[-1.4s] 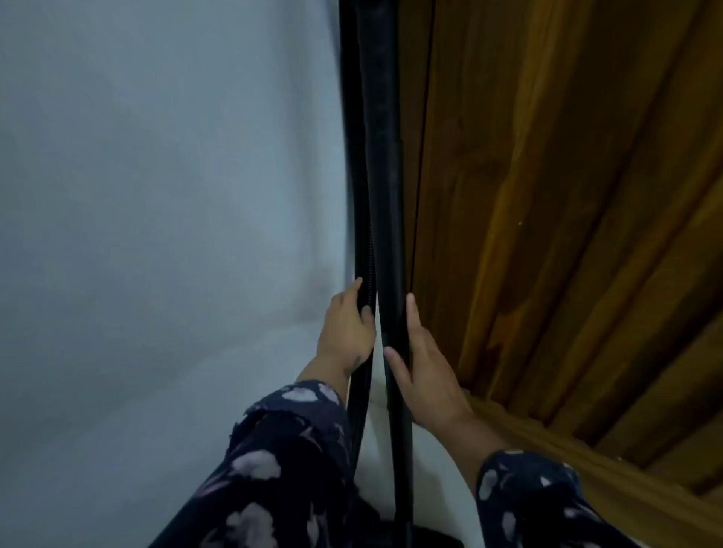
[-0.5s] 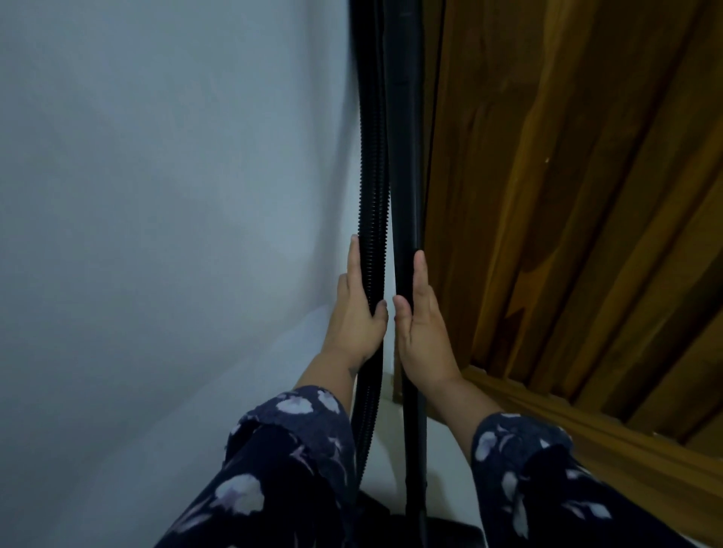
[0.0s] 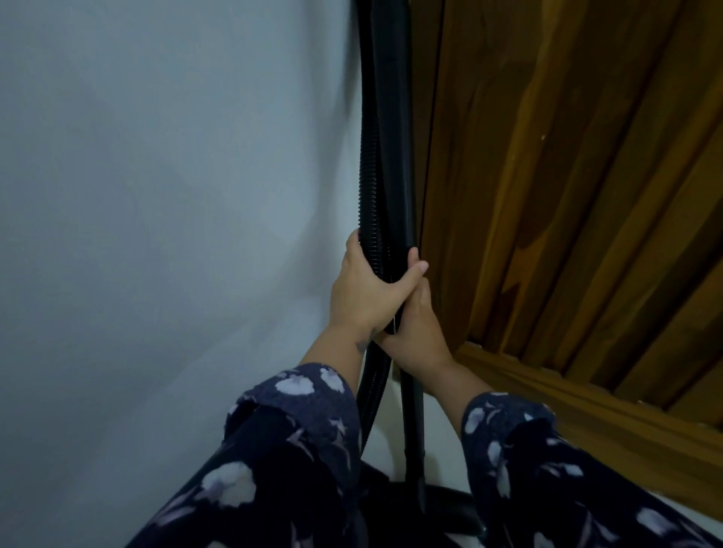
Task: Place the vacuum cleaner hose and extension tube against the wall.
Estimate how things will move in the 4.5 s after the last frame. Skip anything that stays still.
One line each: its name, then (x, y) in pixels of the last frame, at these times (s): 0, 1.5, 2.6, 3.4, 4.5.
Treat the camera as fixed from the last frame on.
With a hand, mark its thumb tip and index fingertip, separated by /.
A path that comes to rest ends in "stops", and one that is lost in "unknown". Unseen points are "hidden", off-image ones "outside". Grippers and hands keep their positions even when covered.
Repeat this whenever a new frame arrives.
black vacuum extension tube with floor nozzle: (399, 209) (362, 234) outside outside hidden
black ribbed vacuum hose: (371, 198) (330, 238) outside outside hidden
left hand: (426, 260)/(373, 228) (365, 312)/(314, 252) outside outside unknown
right hand: (361, 319)/(419, 246) (338, 320)/(385, 261) (224, 545)/(199, 512) outside unknown

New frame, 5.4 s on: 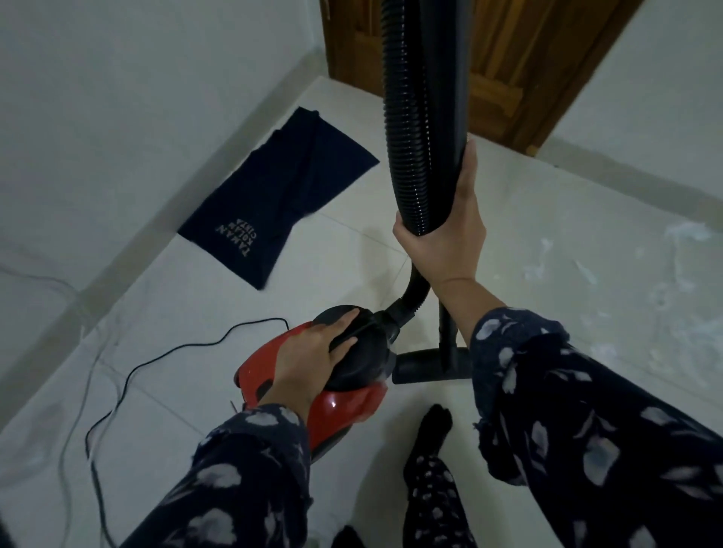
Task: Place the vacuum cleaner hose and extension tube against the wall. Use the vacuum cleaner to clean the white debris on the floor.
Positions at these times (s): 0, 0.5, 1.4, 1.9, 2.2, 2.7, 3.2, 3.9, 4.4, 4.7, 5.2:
black vacuum extension tube with floor nozzle: (448, 136) (486, 293) (388, 345) (376, 360) (356, 374) (351, 376) (360, 370) (357, 289) (477, 263) (539, 282) (611, 280)
black ribbed vacuum hose: (407, 147) (459, 207) (350, 206) (337, 218) (321, 237) (322, 242) (319, 230) (338, 89) (326, 229) (321, 292) (321, 292)
red and black vacuum cleaner body: (325, 373) (350, 423) (361, 408) (360, 414) stops
left hand: (352, 334)/(354, 300) (369, 399)/(370, 370) (369, 390)/(369, 367) (368, 423)/(330, 396) (361, 444)/(319, 419) (357, 441)/(321, 416) (354, 416)/(326, 391) (405, 331)/(367, 298) (539, 299)/(477, 268) (638, 304)/(555, 287) outside
right hand: (400, 214)/(470, 141) (439, 324)/(504, 298) (379, 375)/(410, 352) (369, 386)/(393, 360) (360, 397)/(375, 377) (353, 397)/(369, 373) (363, 398)/(382, 375) (399, 354)/(406, 333) (513, 368)/(527, 368) (596, 346)/(563, 341) (708, 329)/(699, 352)

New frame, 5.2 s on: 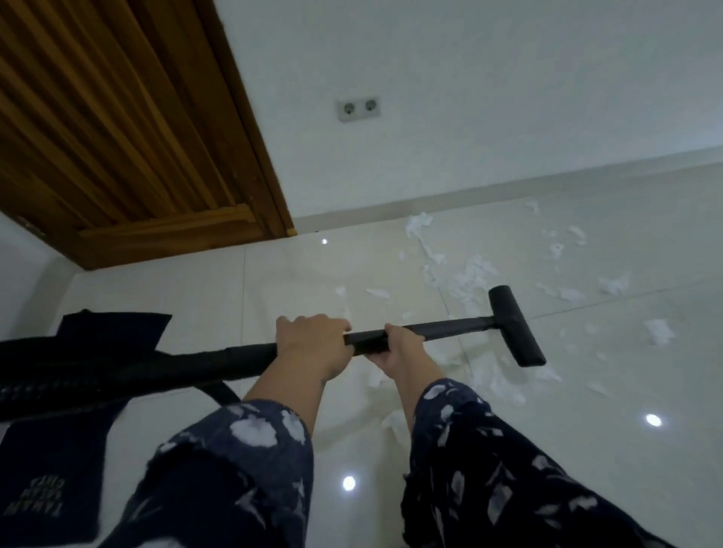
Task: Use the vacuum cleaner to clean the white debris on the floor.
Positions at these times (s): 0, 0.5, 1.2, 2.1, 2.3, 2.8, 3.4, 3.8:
black vacuum extension tube with floor nozzle: (277, 357) (369, 367) (264, 474) (313, 424) (323, 395) (336, 338) (356, 282) (362, 292)
left hand: (354, 333)/(353, 322) (364, 393)/(365, 371) (254, 510)/(259, 490) (321, 438)/(314, 408) (327, 411)/(320, 372) (347, 338)/(339, 322) (371, 278)/(349, 260) (369, 297)/(363, 268)
right hand: (377, 331)/(399, 340) (368, 348)/(385, 339) (262, 455)/(274, 444) (306, 395)/(320, 383) (308, 377)/(323, 361) (327, 318)/(336, 307) (345, 264)/(351, 258) (349, 279)/(362, 267)

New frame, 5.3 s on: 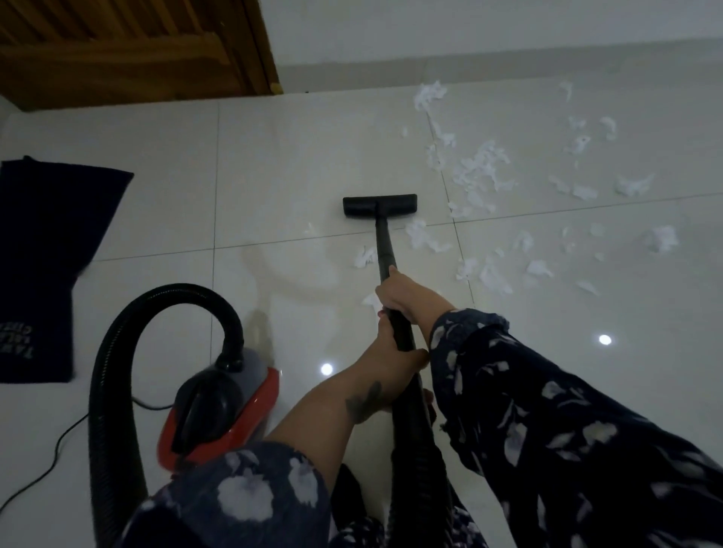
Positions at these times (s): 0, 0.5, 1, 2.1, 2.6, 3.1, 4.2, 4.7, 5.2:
black vacuum extension tube with floor nozzle: hidden (407, 433) (416, 528) outside (397, 527) (420, 412) (440, 255) (459, 204) (454, 171)

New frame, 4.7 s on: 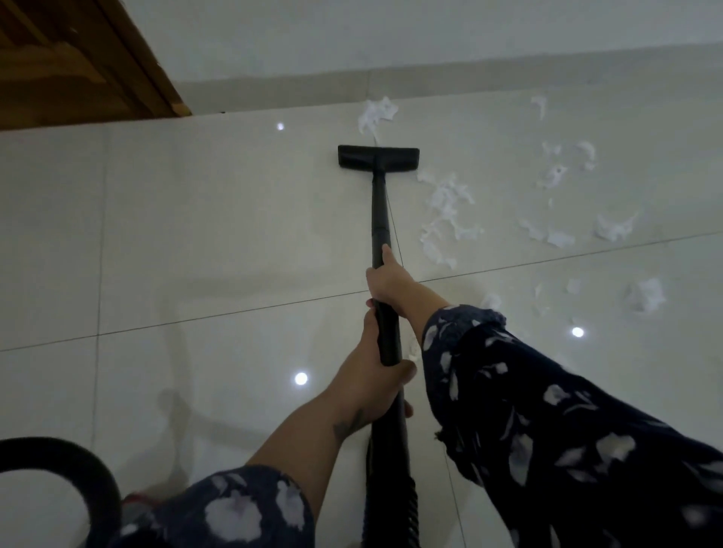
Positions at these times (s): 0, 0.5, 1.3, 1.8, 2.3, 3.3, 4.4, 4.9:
black vacuum extension tube with floor nozzle: (389, 333) (387, 270) (399, 259) (426, 335) (434, 452) (453, 398) outside outside
left hand: (418, 357)/(395, 295) (412, 285)/(384, 231) (421, 252)/(400, 215) (452, 349)/(428, 288) (463, 506)/(446, 416) (484, 430)/(463, 361) outside unknown
right hand: (374, 272)/(388, 243) (371, 220)/(383, 198) (383, 209)/(397, 190) (409, 271)/(432, 246) (418, 366)/(439, 337) (441, 325)/(458, 302) (416, 526)/(417, 489) outside

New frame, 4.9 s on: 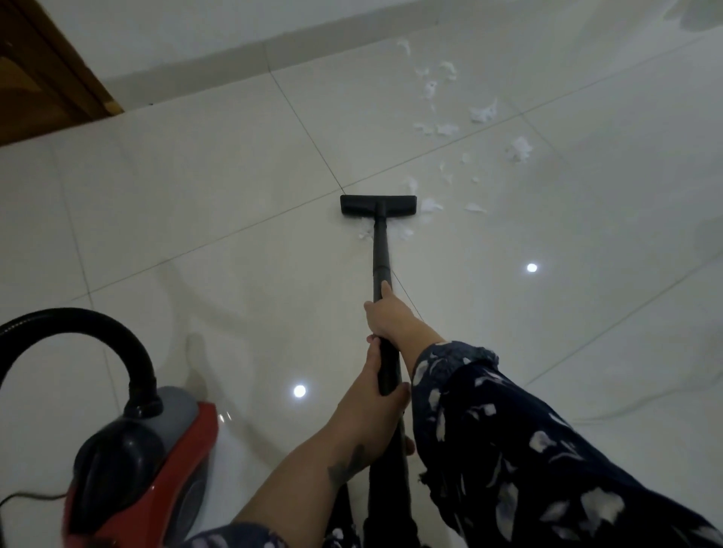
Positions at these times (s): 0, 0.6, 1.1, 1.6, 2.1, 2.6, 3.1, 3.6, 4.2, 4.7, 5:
black vacuum extension tube with floor nozzle: (389, 364) (429, 470) (431, 428) (414, 347) (438, 274) (454, 215) (442, 158) (432, 113) (430, 66) (430, 45) (442, 42)
right hand: (370, 306)/(380, 280) (408, 390)/(415, 357) (411, 358)/(425, 332) (400, 292)/(414, 275) (424, 231)/(438, 217) (438, 182)/(448, 169) (434, 134)/(436, 132) (421, 93)/(427, 89) (418, 51)/(427, 47) (426, 34)/(426, 37) (440, 30)/(437, 35)

